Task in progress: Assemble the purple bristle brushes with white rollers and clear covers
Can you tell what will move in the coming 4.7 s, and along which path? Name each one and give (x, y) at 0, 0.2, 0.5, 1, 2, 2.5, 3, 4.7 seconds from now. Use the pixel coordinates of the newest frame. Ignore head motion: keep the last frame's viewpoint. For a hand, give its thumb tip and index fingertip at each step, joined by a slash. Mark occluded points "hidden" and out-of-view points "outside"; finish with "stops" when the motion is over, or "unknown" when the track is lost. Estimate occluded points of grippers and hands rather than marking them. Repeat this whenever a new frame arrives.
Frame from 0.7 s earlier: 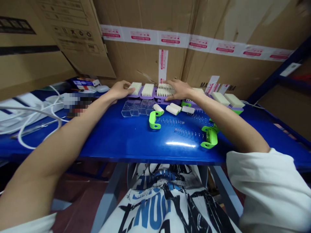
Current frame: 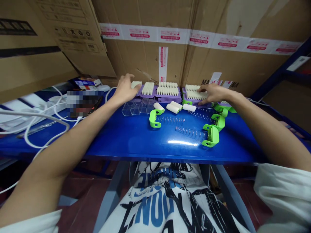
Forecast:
purple bristle brush: (196, 97) (200, 92) (193, 73) (164, 93) (209, 72) (212, 71) hidden (134, 60)
green clip with spring: (187, 102) (189, 93) (178, 71) (155, 82) (146, 88) (174, 109) (174, 116) (174, 116)
left hand: (139, 86)/(134, 77) (140, 81)/(136, 71) (166, 95)/(166, 73) (160, 92)/(164, 74) (156, 102)/(157, 80) (180, 121)/(182, 92) (170, 106)/(167, 81) (135, 68)/(129, 58)
right hand: (198, 105)/(195, 93) (201, 99)/(201, 88) (193, 88)/(200, 68) (166, 103)/(176, 85) (204, 85)/(215, 63) (203, 82)/(214, 64) (182, 105)/(180, 78) unknown

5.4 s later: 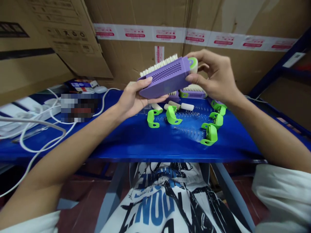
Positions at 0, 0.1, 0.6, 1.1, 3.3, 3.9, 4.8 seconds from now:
purple bristle brush: (164, 76) (166, 66) (148, 90) (148, 101) (148, 87) (143, 75) (162, 94)
white roller: (192, 65) (196, 45) (157, 66) (156, 79) (188, 48) (192, 102) hidden
left hand: (154, 78)/(159, 79) (151, 74)/(157, 74) (158, 107)/(143, 59) (159, 111)/(149, 68) (147, 96)/(136, 52) (145, 89)/(150, 70) (169, 104)/(182, 96)
right hand: (183, 78)/(180, 61) (182, 66)/(179, 51) (136, 88)/(144, 74) (143, 103)/(150, 86) (171, 81)/(166, 71) (188, 105)/(185, 103) (169, 118)/(168, 73)

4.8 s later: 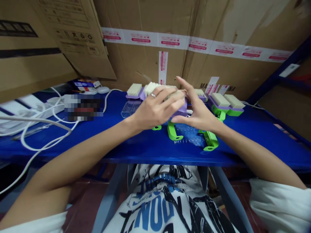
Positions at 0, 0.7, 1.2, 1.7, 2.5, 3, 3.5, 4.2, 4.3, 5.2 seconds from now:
purple bristle brush: (166, 98) (202, 99) (193, 101) stops
purple bristle brush: (200, 95) (200, 95) (200, 95) (192, 93) (192, 65) (150, 87) (158, 95) (175, 100) (178, 101) (183, 126)
green clip with spring: hidden hidden hidden hidden (194, 50) (140, 78) (150, 92) (156, 101) (159, 102) (164, 125)
clear plastic cover: hidden hidden hidden hidden (196, 85) (171, 111) (188, 120) hidden hidden hidden
left hand: (172, 107)/(185, 101) (174, 122)/(176, 114) unknown
right hand: (172, 121)/(173, 78) (201, 108)/(202, 93) (197, 108)/(197, 96) (189, 94)/(187, 88) (198, 58)/(199, 41) (148, 80)/(144, 63) (162, 110)/(154, 72) (180, 113)/(164, 81) unknown

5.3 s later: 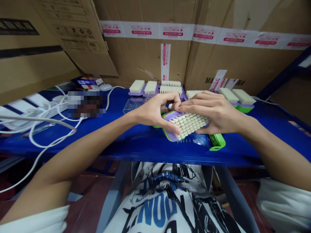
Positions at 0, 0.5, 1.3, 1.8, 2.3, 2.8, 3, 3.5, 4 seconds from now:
purple bristle brush: (187, 124) (197, 104) (231, 81) (189, 103) (181, 92) (139, 53) (128, 47) (127, 45) (126, 43)
green clip with spring: (166, 123) (174, 102) (171, 104) (170, 109) (170, 114) stops
white roller: hidden hidden hidden hidden (213, 96) (161, 38) (148, 29) (147, 26) (147, 24)
clear plastic cover: hidden hidden hidden hidden (223, 97) (219, 68) (172, 75) (126, 98) (126, 99)
left hand: (180, 139)/(173, 109) (180, 114)/(179, 93) (174, 107)/(173, 99) (186, 122)/(186, 86) (176, 96)/(168, 86) (123, 49)/(131, 54) (115, 45)/(123, 51) unknown
right hand: (189, 127)/(175, 111) (196, 114)/(187, 91) (223, 95)/(230, 68) (191, 115)/(191, 75) (203, 101)/(197, 82) (202, 77)/(207, 55) (173, 79)/(162, 70) (136, 92)/(129, 96) (155, 76)/(154, 76)

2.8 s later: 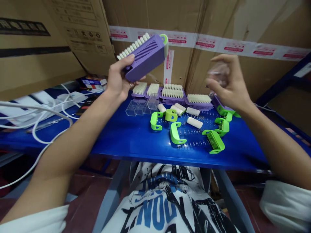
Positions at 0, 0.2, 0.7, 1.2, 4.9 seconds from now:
purple bristle brush: (143, 57) (134, 50) (133, 49) (131, 47) (211, 36)
white roller: (165, 44) (153, 35) (153, 33) (152, 31) (204, 116)
clear plastic cover: (218, 75) (175, 79) (129, 98) (129, 100) hidden
left hand: (129, 53)/(136, 57) (121, 48)/(128, 54) unknown
right hand: (202, 82)/(208, 62) (175, 82)/(165, 74) (139, 94)/(131, 97) (158, 79)/(157, 79) (201, 117)/(196, 115)

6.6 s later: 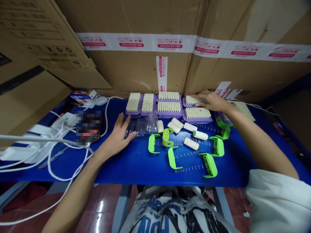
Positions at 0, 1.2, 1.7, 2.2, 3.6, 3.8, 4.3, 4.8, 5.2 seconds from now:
purple bristle brush: (225, 116) (225, 116) (223, 111) (230, 107) (181, 132) (182, 131) (178, 130) (146, 102) (183, 129)
green clip with spring: hidden hidden hidden (228, 125) (201, 144) (202, 139) (204, 133) (210, 123) hidden
left hand: (136, 132)/(129, 116) (133, 99)/(131, 98) unknown
right hand: (195, 104)/(190, 95) (200, 116)/(201, 103) (215, 116)/(227, 105) (222, 119)/(242, 97) (192, 144)/(198, 123) (193, 137)/(194, 119) (199, 141)/(195, 113) (205, 133)/(213, 118) (183, 144)/(188, 126)

